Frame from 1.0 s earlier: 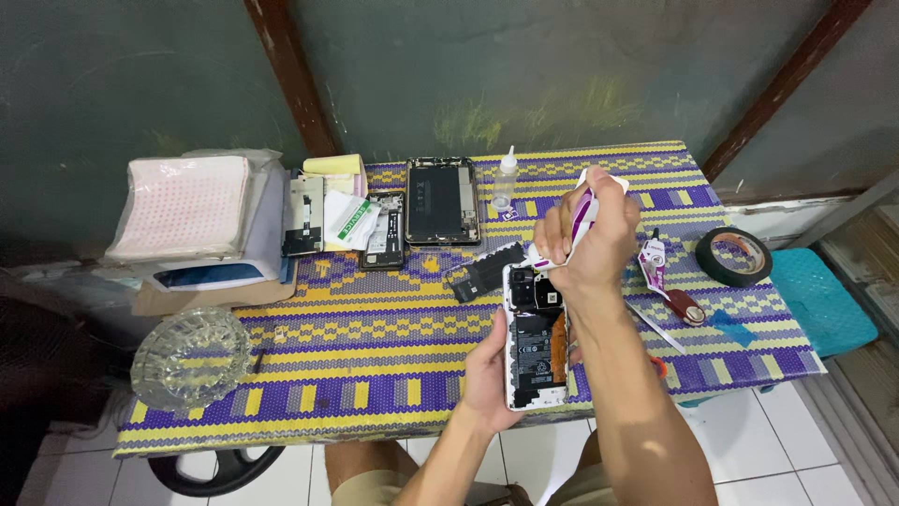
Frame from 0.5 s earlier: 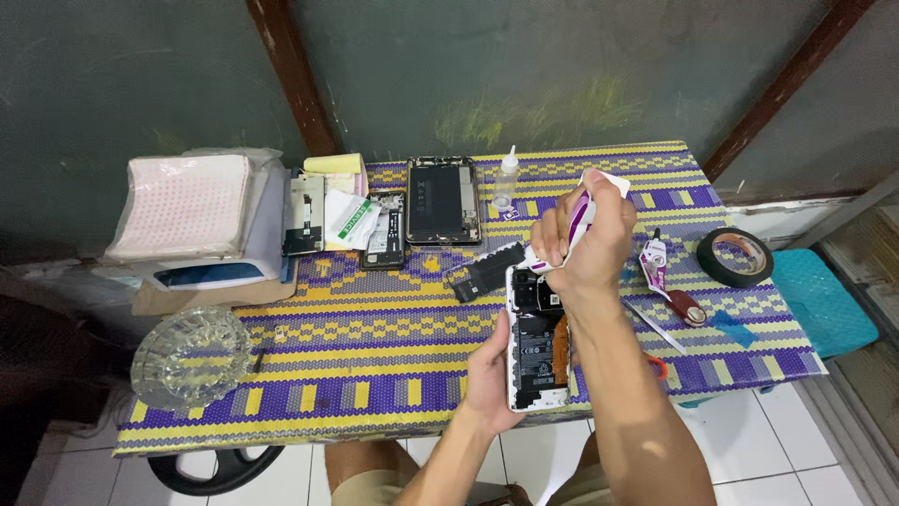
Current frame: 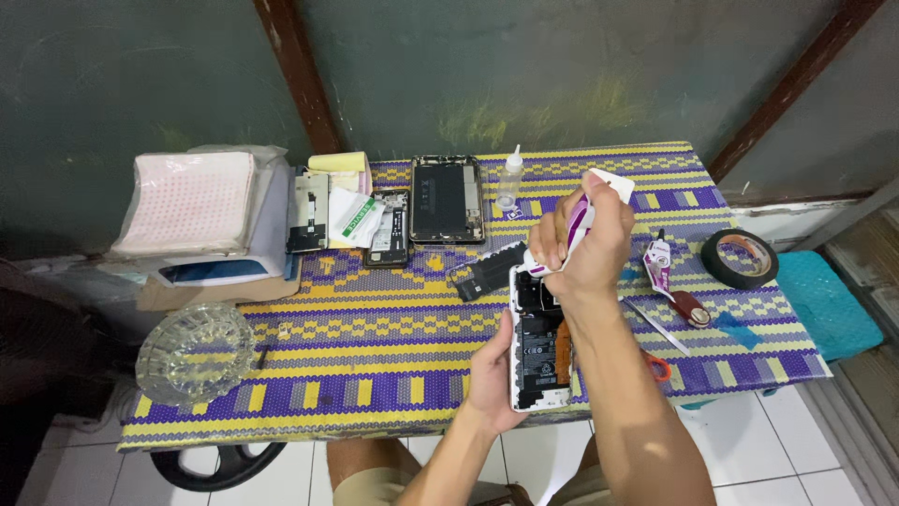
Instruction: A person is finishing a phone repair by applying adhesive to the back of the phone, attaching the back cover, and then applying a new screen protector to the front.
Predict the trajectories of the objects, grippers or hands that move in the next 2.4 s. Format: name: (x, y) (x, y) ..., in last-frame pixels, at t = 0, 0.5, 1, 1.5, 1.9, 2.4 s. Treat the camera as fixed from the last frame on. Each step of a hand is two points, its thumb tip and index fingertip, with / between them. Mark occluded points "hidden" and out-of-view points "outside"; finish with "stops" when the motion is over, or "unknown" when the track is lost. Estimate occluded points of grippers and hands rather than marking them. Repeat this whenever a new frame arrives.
white smartphone with exposed battery: (541, 340) (541, 341) (519, 314) (456, 310) (462, 314) (436, 309)
white and purple glue tube: (570, 232) (571, 233) (561, 300) (589, 330) (558, 357) (537, 362)
left hand: (511, 319)/(560, 315) (512, 319)/(554, 313) (492, 294)/(530, 299) (427, 295)/(468, 278) (435, 297)/(476, 284) (406, 301)/(439, 279)
right hand: (588, 183)/(574, 243) (590, 182)/(570, 232) (528, 254)/(494, 293) (596, 285)/(563, 313) (567, 310)/(528, 338) (536, 312)/(508, 342)

